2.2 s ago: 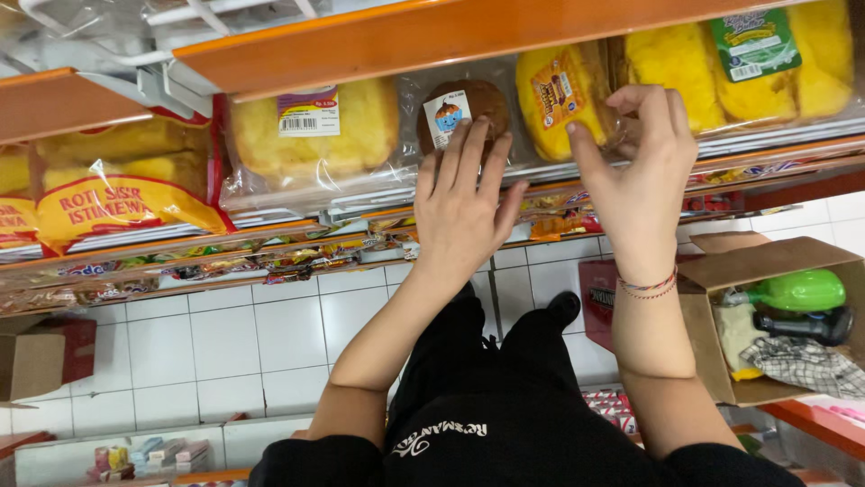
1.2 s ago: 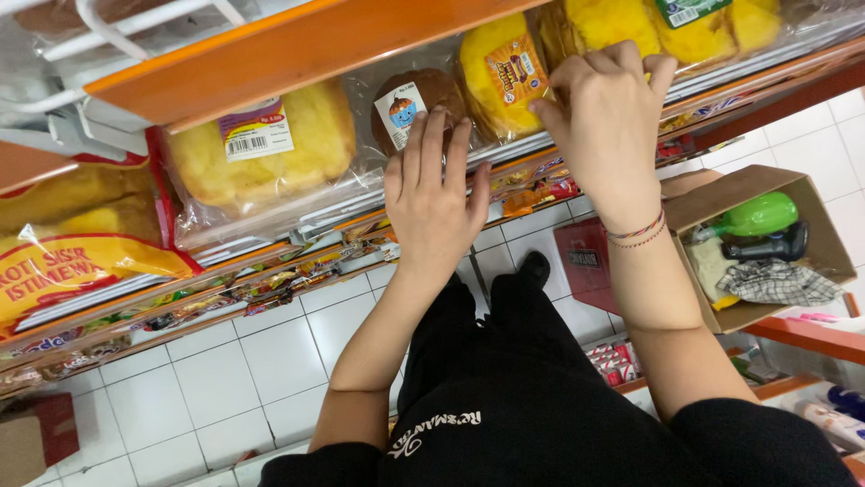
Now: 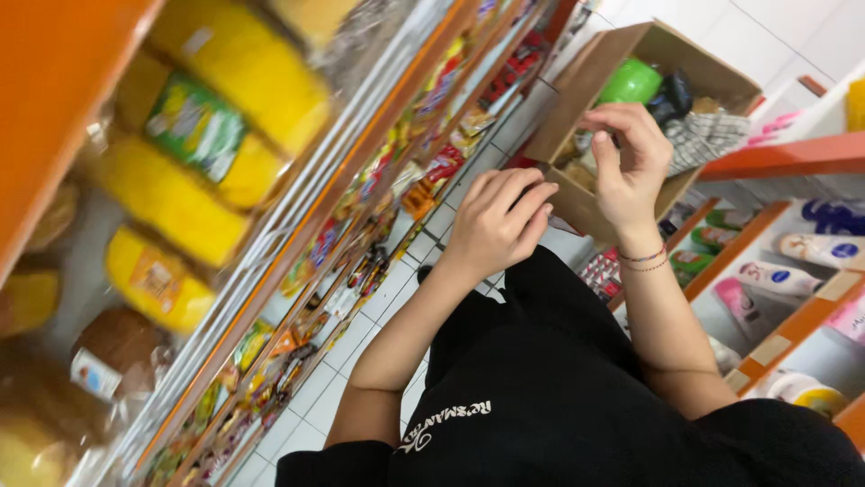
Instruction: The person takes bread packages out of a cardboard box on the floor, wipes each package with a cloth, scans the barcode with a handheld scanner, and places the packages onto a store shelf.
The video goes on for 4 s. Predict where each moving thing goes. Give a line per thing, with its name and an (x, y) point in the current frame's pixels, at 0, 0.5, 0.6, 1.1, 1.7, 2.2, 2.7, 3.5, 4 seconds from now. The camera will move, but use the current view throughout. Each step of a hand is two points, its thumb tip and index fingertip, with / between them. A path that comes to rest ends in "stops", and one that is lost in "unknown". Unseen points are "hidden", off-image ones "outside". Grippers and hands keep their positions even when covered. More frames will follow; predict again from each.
round bun in clear wrapper: hidden (710, 106) (710, 106) (710, 106) (690, 120) (746, 102) (809, 62) (682, 79) (556, 142)
checkered cloth: (703, 138) (703, 138) (697, 141) (677, 166) (657, 163) (685, 148) (661, 164) stops
left hand: (546, 207)/(551, 186) (651, 156)/(658, 146) (660, 155)/(681, 140) (677, 167)/(700, 148) (656, 164)/(673, 137) (687, 156)/(692, 115) (765, 102)/(765, 52) (618, 59)/(634, 30) (455, 160)/(482, 118)
right hand: (597, 129)/(590, 119) (741, 140)/(739, 134) (738, 147)/(737, 140) (721, 146)/(725, 137) (681, 151)/(694, 139) (732, 127)/(749, 120) (827, 84)/(864, 69) (773, 12)/(759, 36) (630, 102)/(597, 77)

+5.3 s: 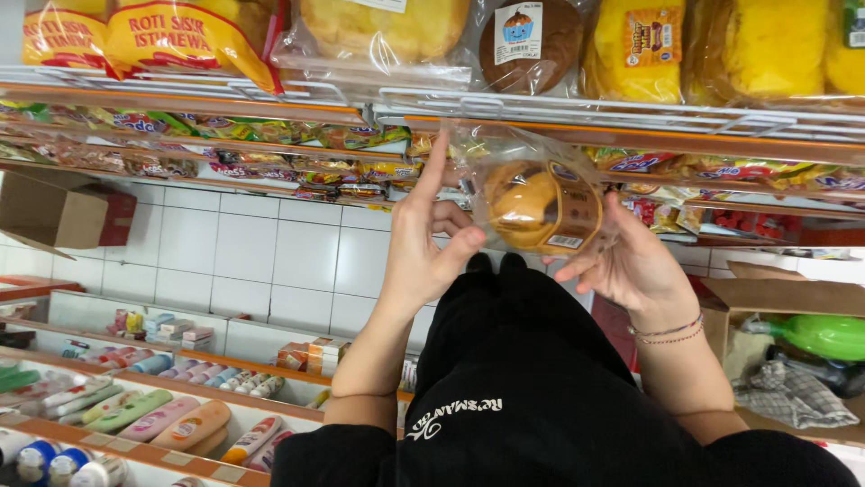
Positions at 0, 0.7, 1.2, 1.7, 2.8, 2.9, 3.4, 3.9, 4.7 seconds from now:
round bun in clear wrapper: (538, 206) (410, 199) (152, 184) (53, 138) outside outside outside outside hidden
left hand: (490, 230)/(440, 131) (333, 253)/(299, 181) (119, 221)/(92, 178) (74, 185)/(11, 155) outside outside outside (5, 71)/outside (400, 346)/(411, 344)
right hand: (620, 193)/(552, 206) (485, 182)/(445, 205) (222, 216)/(214, 167) (125, 162)/(133, 104) (52, 52)/(39, 29) (50, 53)/(39, 31) (59, 52)/(60, 59) (34, 72)/(29, 56) (496, 380)/(498, 374)

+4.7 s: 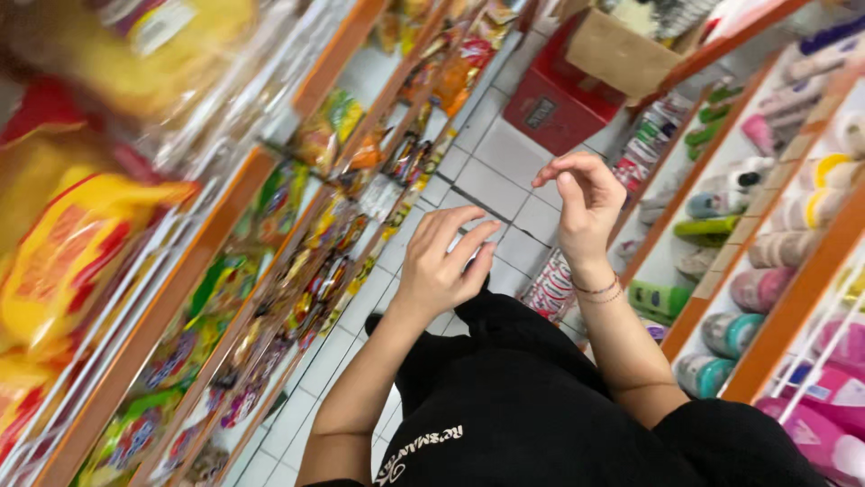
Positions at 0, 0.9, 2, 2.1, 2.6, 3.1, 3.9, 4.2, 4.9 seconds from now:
oblong yellow bread package: hidden hidden outside outside outside outside outside outside (743, 9)
left hand: (489, 245)/(492, 226) outside (635, 10)/outside outside outside (611, 22)/(608, 4) outside outside (617, 23)/(617, 27)
right hand: (560, 171)/(555, 167) (762, 10)/(756, 7) outside/(674, 3) (658, 2)/(671, 7) outside outside outside/(733, 5) outside (781, 5)/(755, 8)

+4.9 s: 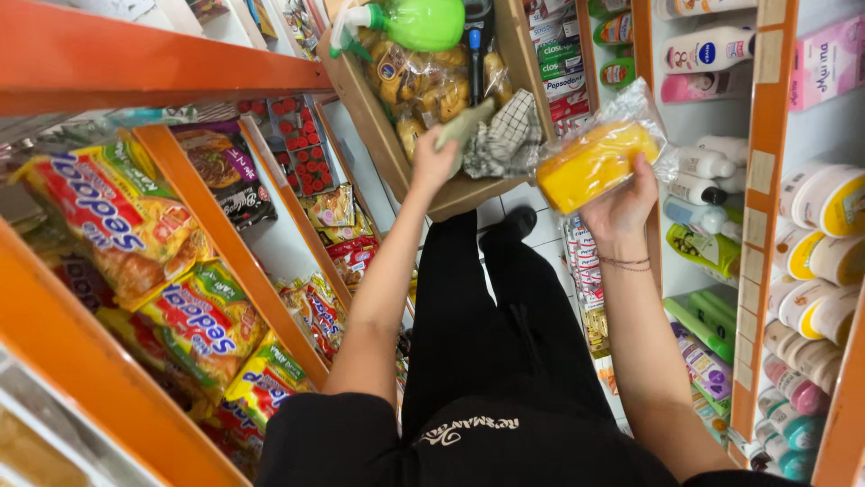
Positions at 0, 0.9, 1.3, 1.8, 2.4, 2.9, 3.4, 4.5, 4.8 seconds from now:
oblong yellow bread package: (597, 165) (640, 219) (709, 176) (745, 120) (668, 139) (551, 163) (661, 97) (642, 118) (585, 89)
checkered cloth: (506, 138) (506, 138) (506, 138) (506, 138) (506, 138) (506, 138) (506, 138) (517, 92) (615, 160)
pale green cloth: (465, 126) (790, 457) outside (603, 273) (774, 355) (697, 286) (616, 186) (440, 101) (440, 101)
left hand: (454, 143)/(456, 133) (618, 223)/(576, 156) (706, 209)/(672, 126) (530, 224)/(522, 167) (666, 273)/(720, 265) (659, 242)/(666, 215) (578, 195)/(621, 169) (510, 139)/(498, 92) (656, 217)/(678, 146)
right hand: (642, 157)/(607, 130) (703, 206)/(653, 155) (764, 167)/(686, 96) outside (758, 91)/(637, 80) (672, 189)/(590, 136) (798, 45)/(667, 38) (726, 84)/(669, 61) (659, 110)/(602, 89)

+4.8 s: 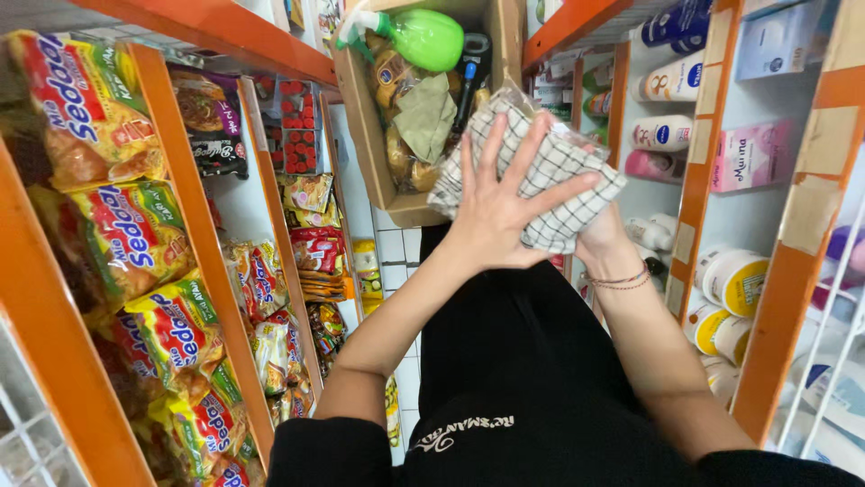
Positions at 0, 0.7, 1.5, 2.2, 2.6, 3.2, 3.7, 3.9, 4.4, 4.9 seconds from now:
oblong yellow bread package: (530, 119) (549, 141) (569, 120) (579, 117) (534, 214) (613, 189) (617, 186) (586, 150) (571, 135) (577, 152)
black handheld barcode scanner: (472, 68) (472, 68) (472, 68) (472, 68) (471, 68) (470, 68) (474, 82) (467, 101) (520, 206) (517, 232)
checkered cloth: (534, 179) (490, 203) (526, 230) (544, 212) (472, 101) (478, 161) stops
left hand: (561, 239)/(578, 171) (522, 242)/(534, 195) (556, 253)/(541, 218) (586, 265)/(599, 197) (461, 87)/(451, 67) (476, 110)/(465, 90) (475, 118)/(453, 78) (459, 132)/(456, 102) (520, 261)/(504, 204) (507, 286)/(491, 235)
right hand: (585, 151)/(546, 125) (656, 128)/(573, 78) (633, 141)/(570, 87) (631, 152)/(580, 125) (572, 198)/(530, 179) (644, 173)/(583, 152) (627, 149)/(589, 149) (620, 156)/(591, 124) (576, 159)/(585, 86) (580, 169)/(580, 100)

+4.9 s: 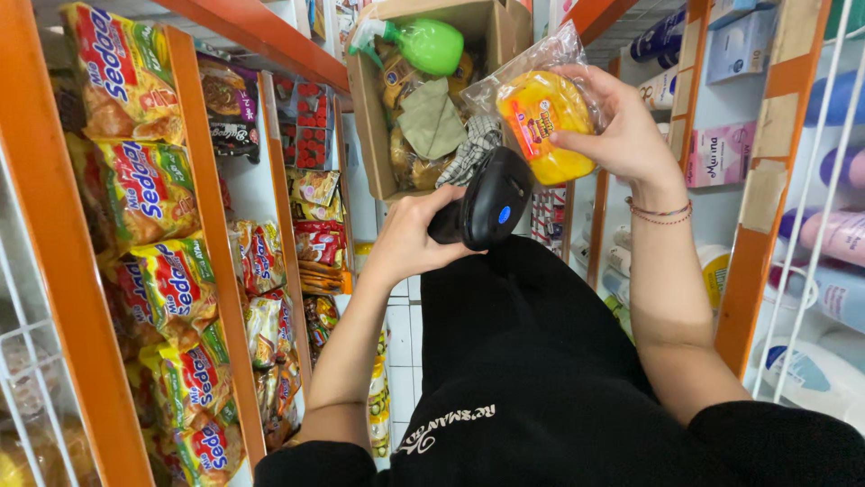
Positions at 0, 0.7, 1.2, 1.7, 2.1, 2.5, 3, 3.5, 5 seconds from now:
oblong yellow bread package: (547, 124) (487, 152) (366, 294) (260, 460) outside outside outside outside outside
black handheld barcode scanner: (492, 200) (435, 240) (305, 331) outside outside outside outside outside outside
left hand: (478, 245)/(467, 198) (442, 284)/(422, 230) (372, 356)/(335, 325) outside outside outside outside outside outside
right hand: (551, 141)/(550, 75) (495, 168)/(480, 105) (386, 321)/(352, 255) (312, 476)/(244, 442) outside outside outside outside outside

